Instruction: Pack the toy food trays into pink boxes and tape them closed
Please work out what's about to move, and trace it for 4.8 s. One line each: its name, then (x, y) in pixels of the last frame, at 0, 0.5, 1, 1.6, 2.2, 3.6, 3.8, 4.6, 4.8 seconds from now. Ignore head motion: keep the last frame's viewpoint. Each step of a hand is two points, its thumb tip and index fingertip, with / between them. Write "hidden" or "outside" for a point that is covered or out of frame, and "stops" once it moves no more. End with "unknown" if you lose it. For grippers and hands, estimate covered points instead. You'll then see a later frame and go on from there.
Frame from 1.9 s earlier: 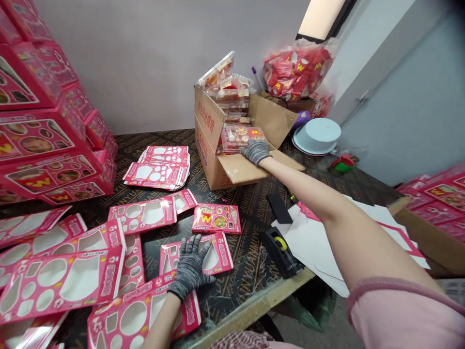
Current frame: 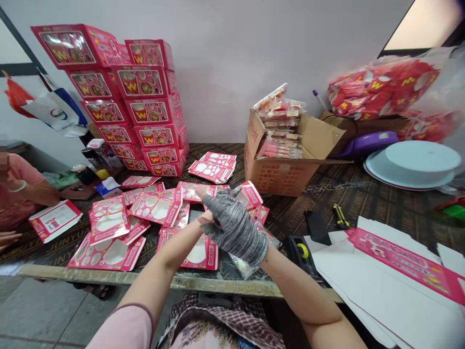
pink window box: (216, 243) (211, 266) (210, 246) (219, 240) (217, 259) (247, 237) (248, 243) (252, 247) (251, 248)
clear toy food tray: (254, 254) (253, 247) (253, 251) (271, 245) (270, 285) hidden hidden hidden hidden

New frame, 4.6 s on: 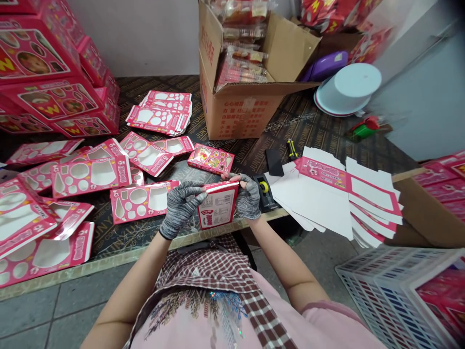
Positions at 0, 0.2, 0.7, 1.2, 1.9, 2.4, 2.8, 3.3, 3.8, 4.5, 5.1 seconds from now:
pink window box: (217, 205) (217, 206) (221, 208) (222, 200) (225, 201) (228, 200) (220, 194) (234, 205) (229, 193) (232, 193) (234, 196)
left hand: (206, 195)/(204, 193) (206, 190)/(201, 187) (210, 199)/(218, 192) (216, 198)/(226, 191) (215, 198)/(227, 188) (221, 203)/(228, 194) (208, 188)/(196, 169) (223, 205)/(238, 193) (223, 194)/(232, 188) (222, 194)/(233, 185) (232, 198)/(233, 192)
right hand: (238, 180)/(232, 184) (228, 182)/(227, 183) (238, 199)/(235, 190) (270, 200)/(272, 202) (276, 206)/(267, 206) (240, 199)/(231, 206) (242, 208)/(247, 204) (246, 206)/(247, 189) (269, 201)/(270, 202) (273, 205)/(262, 201) (247, 194)/(237, 203)

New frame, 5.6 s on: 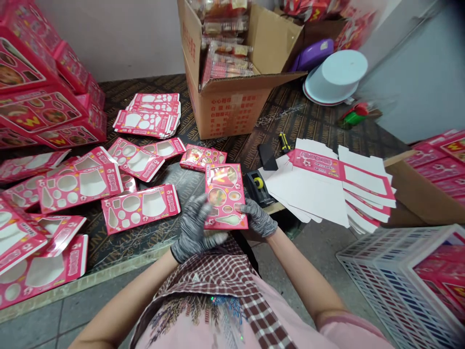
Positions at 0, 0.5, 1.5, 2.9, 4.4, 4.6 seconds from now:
pink window box: (225, 196) (209, 188) (204, 156) stops
pink window box: (141, 207) (141, 207) (149, 211) (171, 221) (200, 202) (203, 205)
left hand: (222, 228)/(214, 205) (198, 203)/(197, 193) (168, 227)/(174, 190) (197, 236)/(189, 194) unknown
right hand: (236, 207)/(228, 200) (220, 191)/(220, 178) unknown

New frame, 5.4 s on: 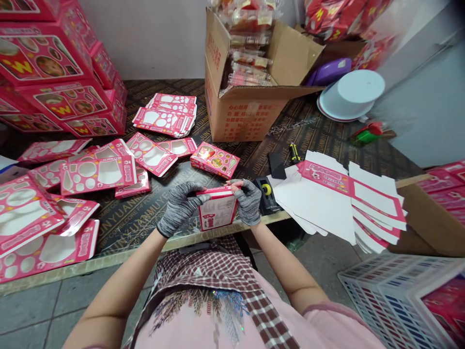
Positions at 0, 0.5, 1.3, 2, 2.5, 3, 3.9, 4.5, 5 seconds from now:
pink window box: (217, 207) (225, 207) (225, 202) (228, 203) (228, 202) hidden hidden (247, 188) (245, 186)
left hand: (206, 194)/(204, 191) (213, 202)/(220, 198) (218, 200)/(230, 193) (219, 200)/(229, 192) (225, 205)/(231, 199) unknown
right hand: (231, 184)/(231, 188) (248, 204)/(243, 193) (273, 203)/(273, 203) (278, 209)/(267, 208) (241, 203)/(234, 210) (275, 205)/(277, 202) (275, 211)/(276, 215) (258, 192)/(243, 191) (260, 183)/(249, 193)

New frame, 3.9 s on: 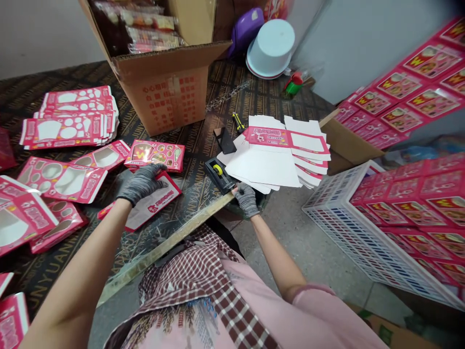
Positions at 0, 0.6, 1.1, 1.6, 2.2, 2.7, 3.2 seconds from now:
pink window box: hidden (186, 183) (186, 181) (194, 198) (151, 151) (144, 147) (144, 147)
pink window box: (62, 180) (62, 180) (62, 180) (62, 180) (56, 184) (67, 180) (133, 204)
right hand: (233, 189)/(235, 192) (190, 188)/(180, 190) (194, 175)/(191, 189) (210, 203)/(208, 209) (163, 145)/(170, 145) (107, 68)/(119, 67) (145, 65)/(145, 48)

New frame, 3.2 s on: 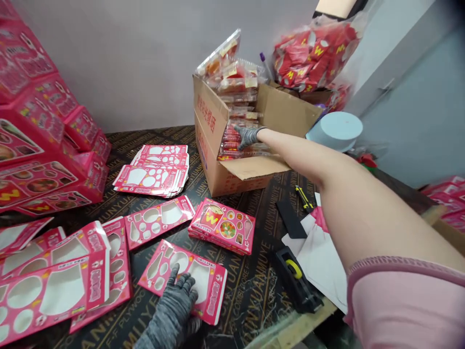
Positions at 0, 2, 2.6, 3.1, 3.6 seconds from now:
pink window box: (183, 280) (168, 311) outside outside outside
clear toy food tray: (235, 137) (240, 262) (272, 292) outside outside
clear toy food tray: hidden (237, 274) (250, 294) stops
left hand: (192, 319)/(197, 298) (174, 297)/(175, 269) outside/(175, 289) outside/(223, 324) outside/(231, 331)
right hand: (232, 141)/(235, 128) (241, 264)/(224, 242) (281, 295)/(267, 247) outside/(242, 337) outside/(246, 290)

